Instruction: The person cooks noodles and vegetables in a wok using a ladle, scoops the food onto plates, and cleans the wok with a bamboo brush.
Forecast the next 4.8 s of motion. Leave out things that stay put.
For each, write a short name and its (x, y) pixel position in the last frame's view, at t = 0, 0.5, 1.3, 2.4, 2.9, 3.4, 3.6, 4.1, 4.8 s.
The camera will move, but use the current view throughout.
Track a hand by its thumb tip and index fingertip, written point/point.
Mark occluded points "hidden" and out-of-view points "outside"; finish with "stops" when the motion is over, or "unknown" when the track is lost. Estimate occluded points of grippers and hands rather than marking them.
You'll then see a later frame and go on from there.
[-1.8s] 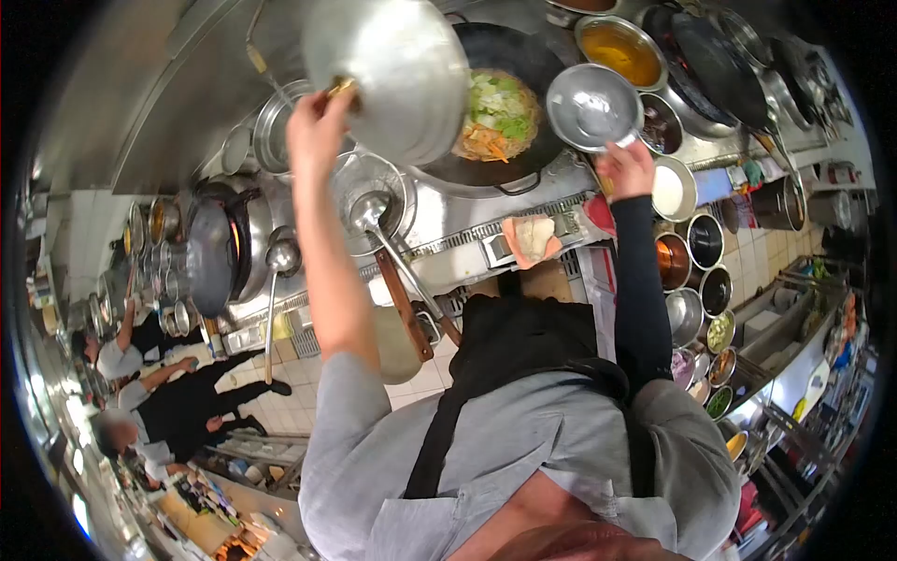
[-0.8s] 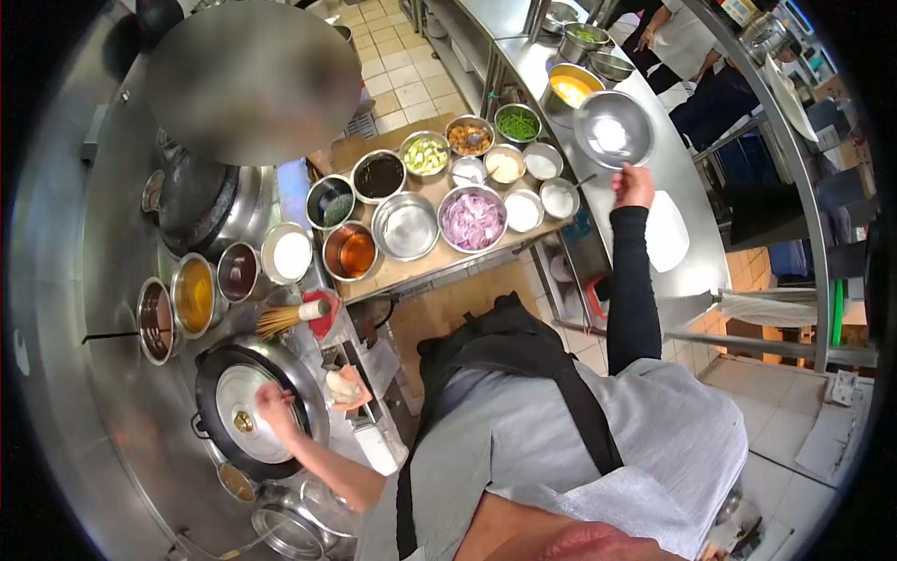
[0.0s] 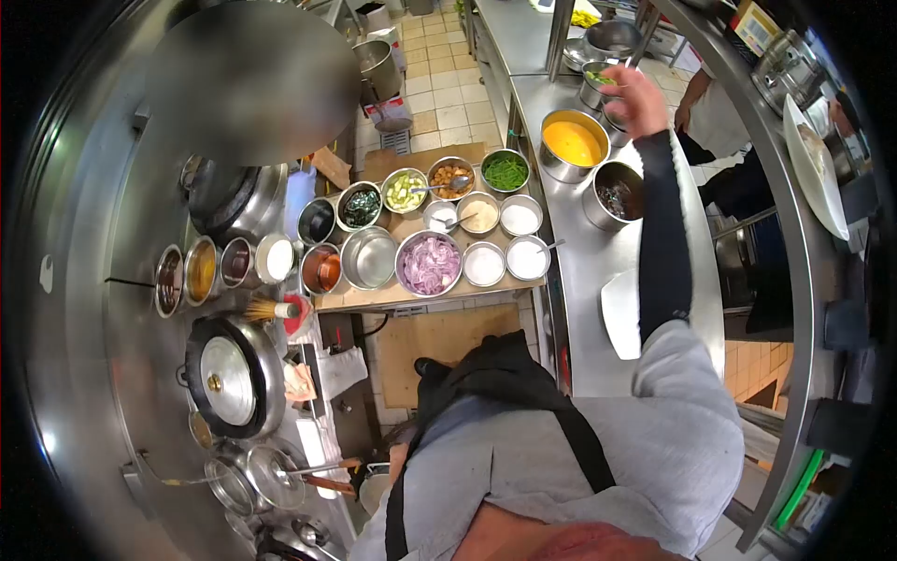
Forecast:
white towel: (343, 370) (343, 370) (343, 370) (352, 369) (366, 378) (370, 369) (357, 368) (352, 365) (365, 362)
left hand: (413, 432)/(416, 438) (411, 431)/(413, 439) (433, 475)/(437, 478) (317, 371)/(330, 369) (362, 386)/(370, 378) (378, 378)/(381, 376) (336, 379)/(353, 379) (339, 372)/(345, 373) (422, 424)/(422, 422)
right hand: (629, 74)/(613, 68) (460, 333)/(457, 330) (383, 371)/(382, 371) (339, 377)/(347, 377) (341, 374)/(345, 380) (345, 370)/(348, 357) (349, 368)/(349, 363) (350, 367)/(356, 368) (386, 358)/(381, 353)

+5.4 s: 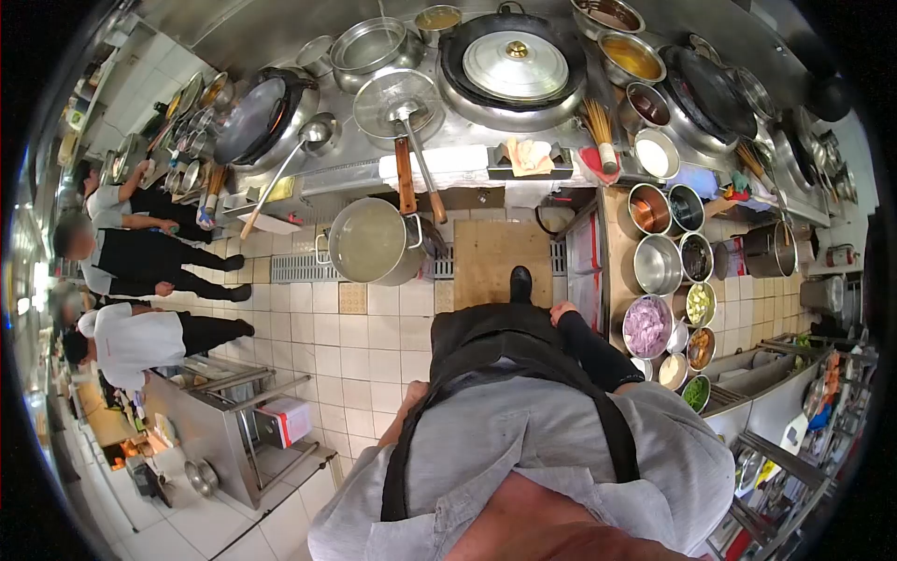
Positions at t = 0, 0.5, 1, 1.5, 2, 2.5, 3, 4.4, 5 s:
left hand: (433, 384)/(428, 384) (431, 343)/(433, 344) (444, 352)/(439, 355) (446, 356)/(437, 358) (449, 355)/(439, 359) (452, 353)/(440, 356) (452, 351)/(437, 352) (438, 348)/(436, 356) (443, 301)/(443, 306)
right hand: (553, 311)/(551, 313) (553, 320)/(553, 319) (556, 326)/(556, 323) (555, 324)/(554, 322) (556, 323)/(555, 323) (556, 326)/(556, 325) (555, 324)/(557, 323) (560, 245)/(562, 246) (548, 187)/(551, 191)

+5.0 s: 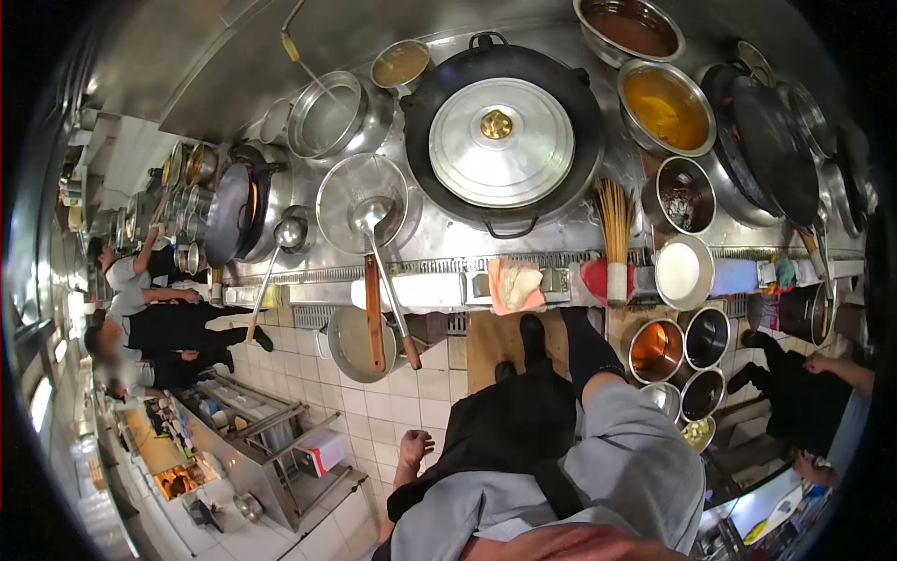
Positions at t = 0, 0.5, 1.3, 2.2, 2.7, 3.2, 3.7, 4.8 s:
steel ladle with wooden grip: (388, 282) (388, 282) (388, 282) (388, 282) (388, 282) (362, 189) (343, 133) (345, 121)
left hand: (424, 433)/(426, 433) (432, 432)/(432, 432) (436, 430)/(436, 431) (437, 433)/(437, 435) (442, 427)/(442, 427) (429, 432)/(431, 435) (405, 419)/(409, 420) (406, 414)/(406, 416)
right hand: (553, 279)/(556, 279) (556, 281)/(560, 282) (558, 282)/(564, 285) (560, 284)/(568, 289) (446, 339)/(445, 351) (382, 248)/(393, 239) (329, 141)/(327, 149) (335, 161)/(340, 168)

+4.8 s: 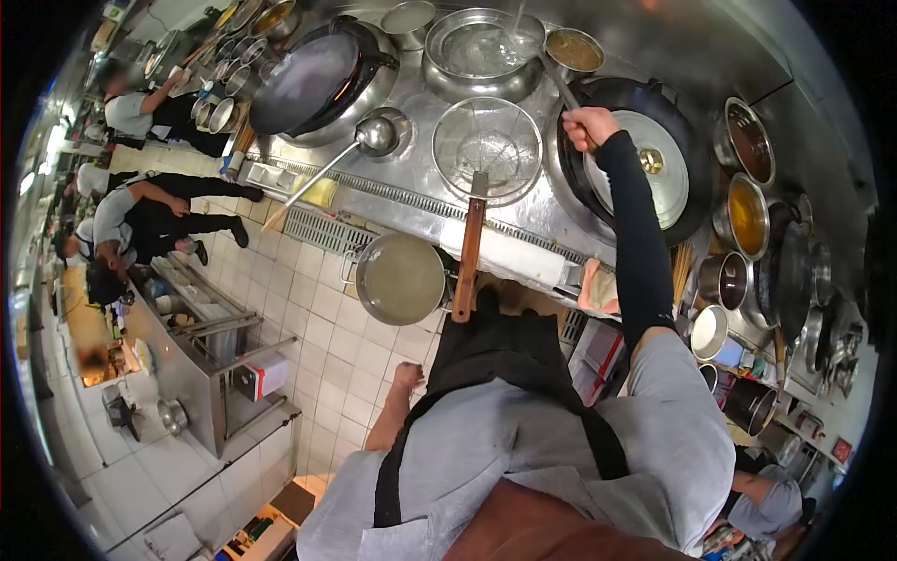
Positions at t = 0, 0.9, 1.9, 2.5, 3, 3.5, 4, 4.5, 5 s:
steel ladle with wooden grip: (554, 76) (600, 39) (594, 48) (533, 158) (506, 241) stops
left hand: (421, 369)/(420, 371) (427, 355)/(430, 357) (441, 375)/(435, 371) (466, 377)/(464, 377) (447, 359)/(449, 357) (436, 373)/(437, 372) (425, 389)/(424, 388) (434, 376)/(435, 375) (460, 377)/(460, 375)
right hand: (564, 112)/(564, 120) (630, 57)/(608, 52) (633, 74)/(616, 73) (575, 230)/(573, 218) (666, 305)/(682, 305) (676, 283)/(683, 280) (692, 289)/(696, 290) (663, 324)/(681, 311) (669, 330)/(675, 316)

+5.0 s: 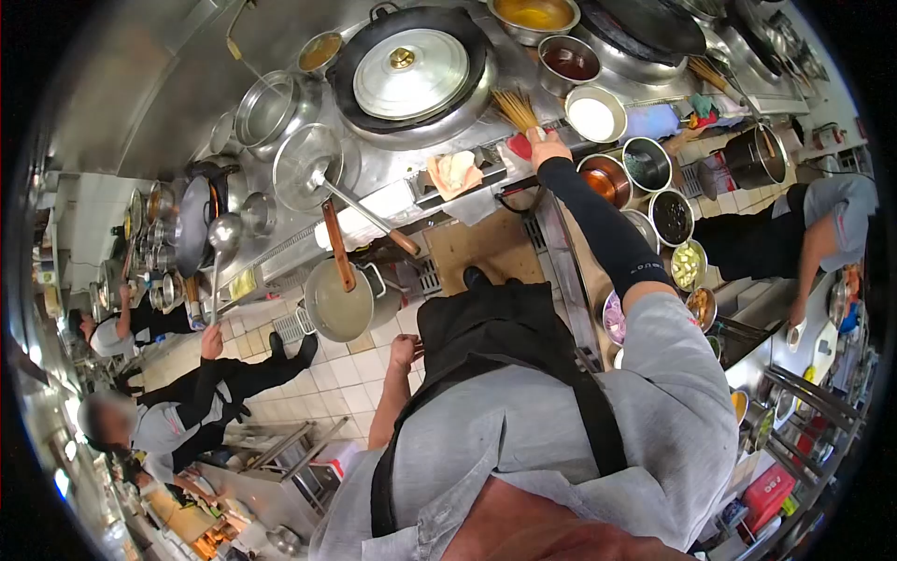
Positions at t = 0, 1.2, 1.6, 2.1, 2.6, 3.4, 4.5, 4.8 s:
left hand: (415, 336)/(417, 335) (454, 328)/(453, 329) (458, 326)/(459, 328) (450, 326)/(451, 330) stops
right hand: (538, 145)/(534, 130) (546, 308)/(546, 302) (552, 305)/(551, 301) stops

